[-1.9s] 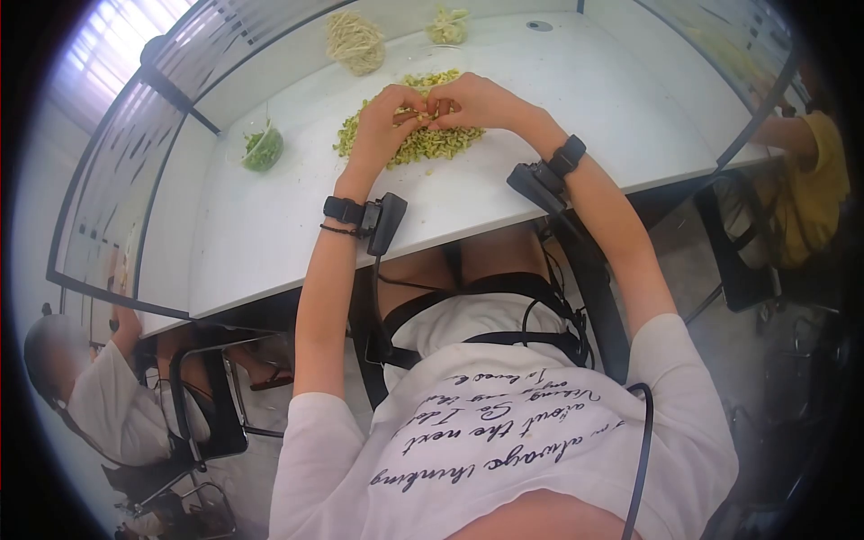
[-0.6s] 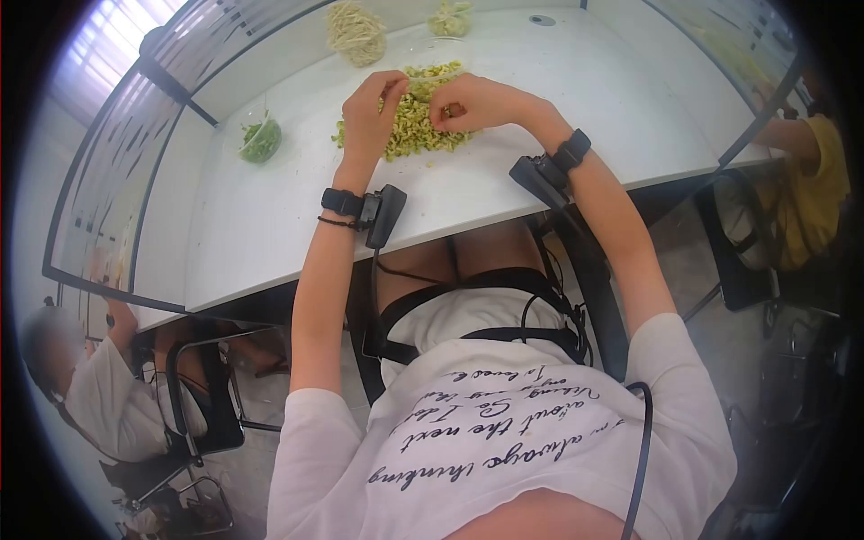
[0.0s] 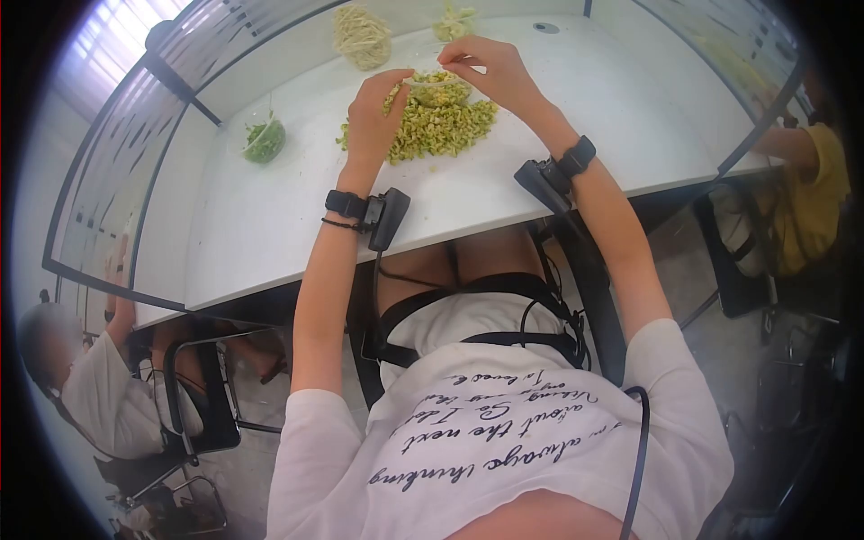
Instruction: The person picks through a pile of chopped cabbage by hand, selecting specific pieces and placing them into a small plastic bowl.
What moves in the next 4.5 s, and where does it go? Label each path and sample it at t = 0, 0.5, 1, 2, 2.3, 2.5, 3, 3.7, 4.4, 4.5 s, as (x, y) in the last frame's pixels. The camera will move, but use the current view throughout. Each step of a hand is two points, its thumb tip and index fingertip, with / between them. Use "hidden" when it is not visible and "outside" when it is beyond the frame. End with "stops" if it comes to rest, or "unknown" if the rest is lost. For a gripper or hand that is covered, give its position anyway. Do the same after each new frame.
left hand: (408, 88)/(408, 73) (437, 124)/(437, 111) (428, 116)/(432, 106) (418, 100)/(409, 94) (405, 90)/(398, 84) (409, 91)/(410, 73) (434, 123)/(421, 128) (424, 184)/(427, 173) (425, 62)/(428, 49) (432, 69)/(433, 57)
right hand: (446, 67)/(444, 59) (442, 115)/(448, 107) (447, 127)/(451, 123) (444, 112)/(440, 106) (450, 72)/(449, 66) (449, 75)/(450, 68) (447, 118)/(446, 111) (453, 119)/(456, 116) (457, 64)/(456, 53) (458, 61)/(457, 48)

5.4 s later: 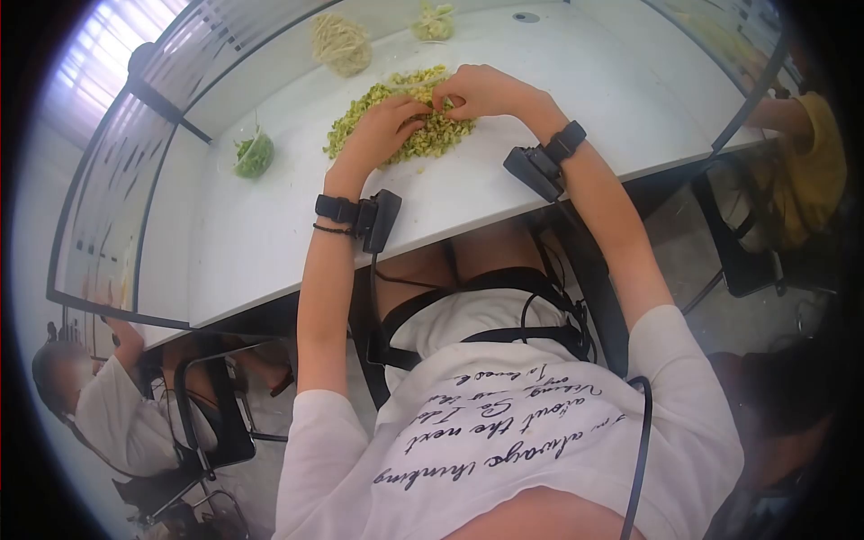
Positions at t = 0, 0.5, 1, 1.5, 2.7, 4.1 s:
left hand: (421, 124)/(427, 111) (418, 121)/(420, 107) (415, 117)/(422, 104) (415, 116)/(418, 104) (415, 125)/(417, 114) (397, 89)/(394, 82)
right hand: (450, 113)/(444, 109) (442, 112)/(439, 111) (447, 110)/(438, 109) (447, 109)/(440, 114) (436, 127)/(435, 119) (425, 82)/(429, 78)

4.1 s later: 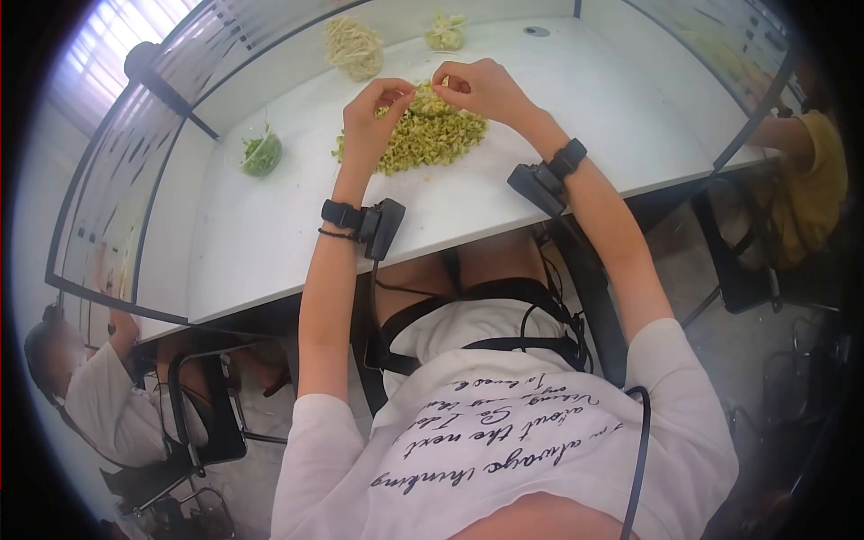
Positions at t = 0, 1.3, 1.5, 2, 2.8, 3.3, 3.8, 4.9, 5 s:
left hand: (410, 97)/(407, 90) (427, 129)/(434, 120) (429, 122)/(430, 115) (424, 119)/(429, 104) (408, 88)/(409, 76) (431, 131)/(429, 121) (430, 134)/(429, 128) (405, 80)/(408, 65) (407, 82)/(411, 67)
right hand: (438, 92)/(441, 88) (465, 116)/(462, 111) (459, 113)/(460, 111) (455, 118)/(454, 116) (447, 70)/(443, 58) (447, 121)/(449, 114) (450, 136)/(448, 131) (446, 70)/(440, 54) (453, 72)/(446, 57)

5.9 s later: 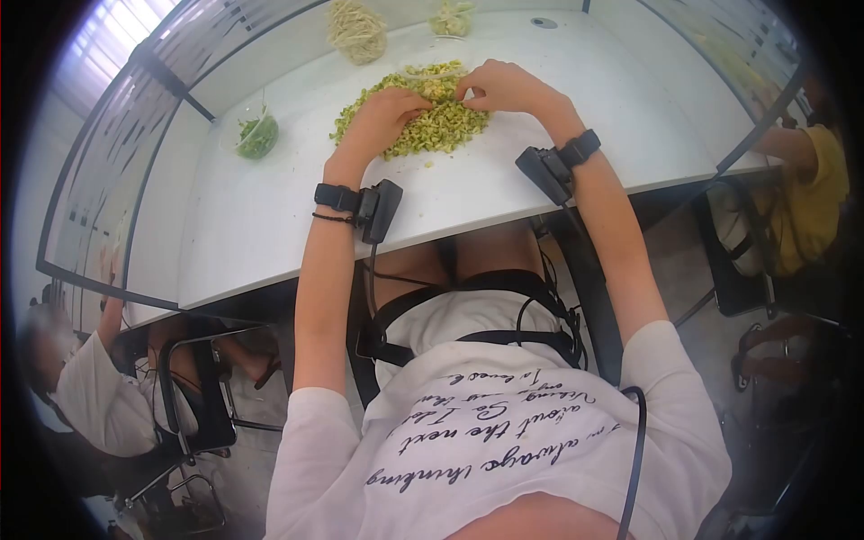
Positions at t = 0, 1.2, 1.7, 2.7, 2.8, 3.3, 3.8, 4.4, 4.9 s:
left hand: (417, 112)/(428, 106) (428, 106)/(429, 91) (411, 70)/(412, 57) (439, 129)/(441, 116) (438, 127)/(440, 117) (429, 102)/(433, 94) (428, 107)/(428, 98) (414, 68)/(417, 54) (430, 105)/(432, 98)
right hand: (471, 104)/(467, 101) (436, 102)/(442, 104) (449, 64)/(446, 47) (462, 124)/(459, 118) (462, 125)/(458, 120) (451, 112)/(449, 114) (451, 112)/(447, 111) (459, 56)/(456, 48) (456, 113)/(456, 110)

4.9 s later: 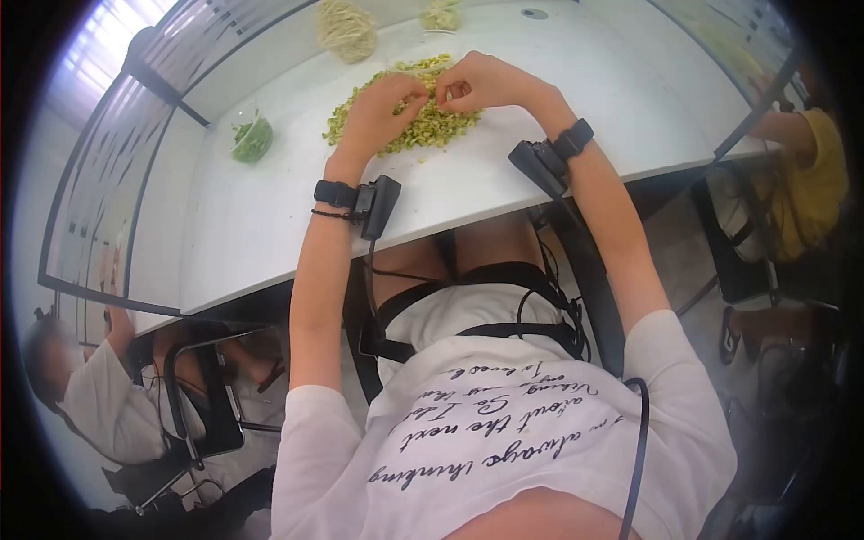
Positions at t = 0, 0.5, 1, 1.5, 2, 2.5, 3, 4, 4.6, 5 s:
left hand: (421, 100)/(423, 93) (423, 115)/(429, 100) (416, 107)/(427, 91) (425, 111)/(424, 102) (420, 102)/(426, 92) (394, 66)/(395, 54) (395, 82)/(394, 80) (413, 110)/(413, 101) (401, 63)/(397, 55) (406, 80)/(407, 73)
right hand: (447, 107)/(447, 104) (451, 111)/(452, 111) (446, 105)/(445, 106) (443, 104)/(448, 106) (443, 103)/(449, 106) (436, 60)/(437, 50) (433, 77)/(433, 74) (435, 112)/(431, 109) (441, 50)/(442, 42) (446, 52)/(447, 48)

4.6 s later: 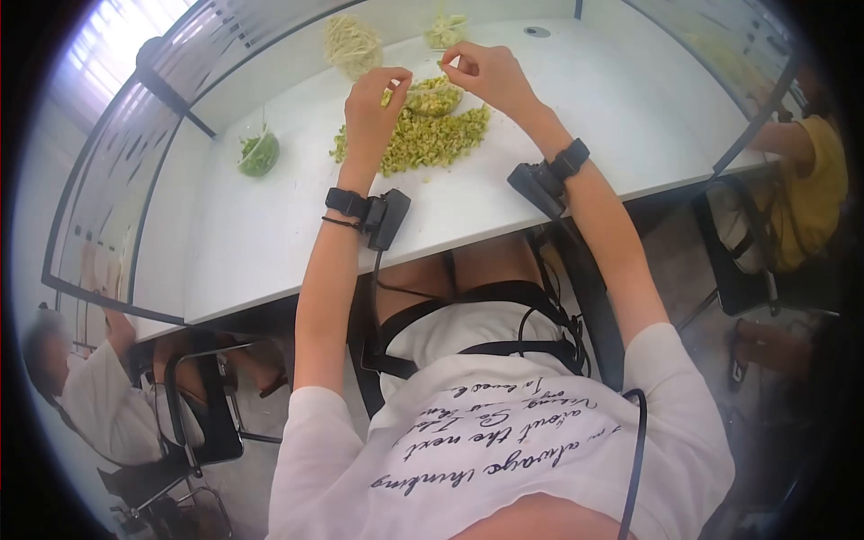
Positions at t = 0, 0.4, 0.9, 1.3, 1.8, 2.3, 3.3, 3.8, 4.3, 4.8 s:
left hand: (407, 83)/(404, 76) (412, 101)/(412, 93) (430, 127)/(430, 121) (420, 118)/(421, 114) (382, 103)/(380, 100) (386, 116)/(391, 111) (394, 124)/(394, 118) (396, 120)/(401, 111) (393, 121)/(400, 112) (392, 106)/(391, 100)
right hand: (446, 71)/(447, 63) (451, 73)/(452, 68) (472, 101)/(471, 100) (472, 108)/(463, 105) (467, 116)/(463, 114) (470, 114)/(465, 109) (457, 122)/(452, 118) (453, 125)/(448, 122) stops

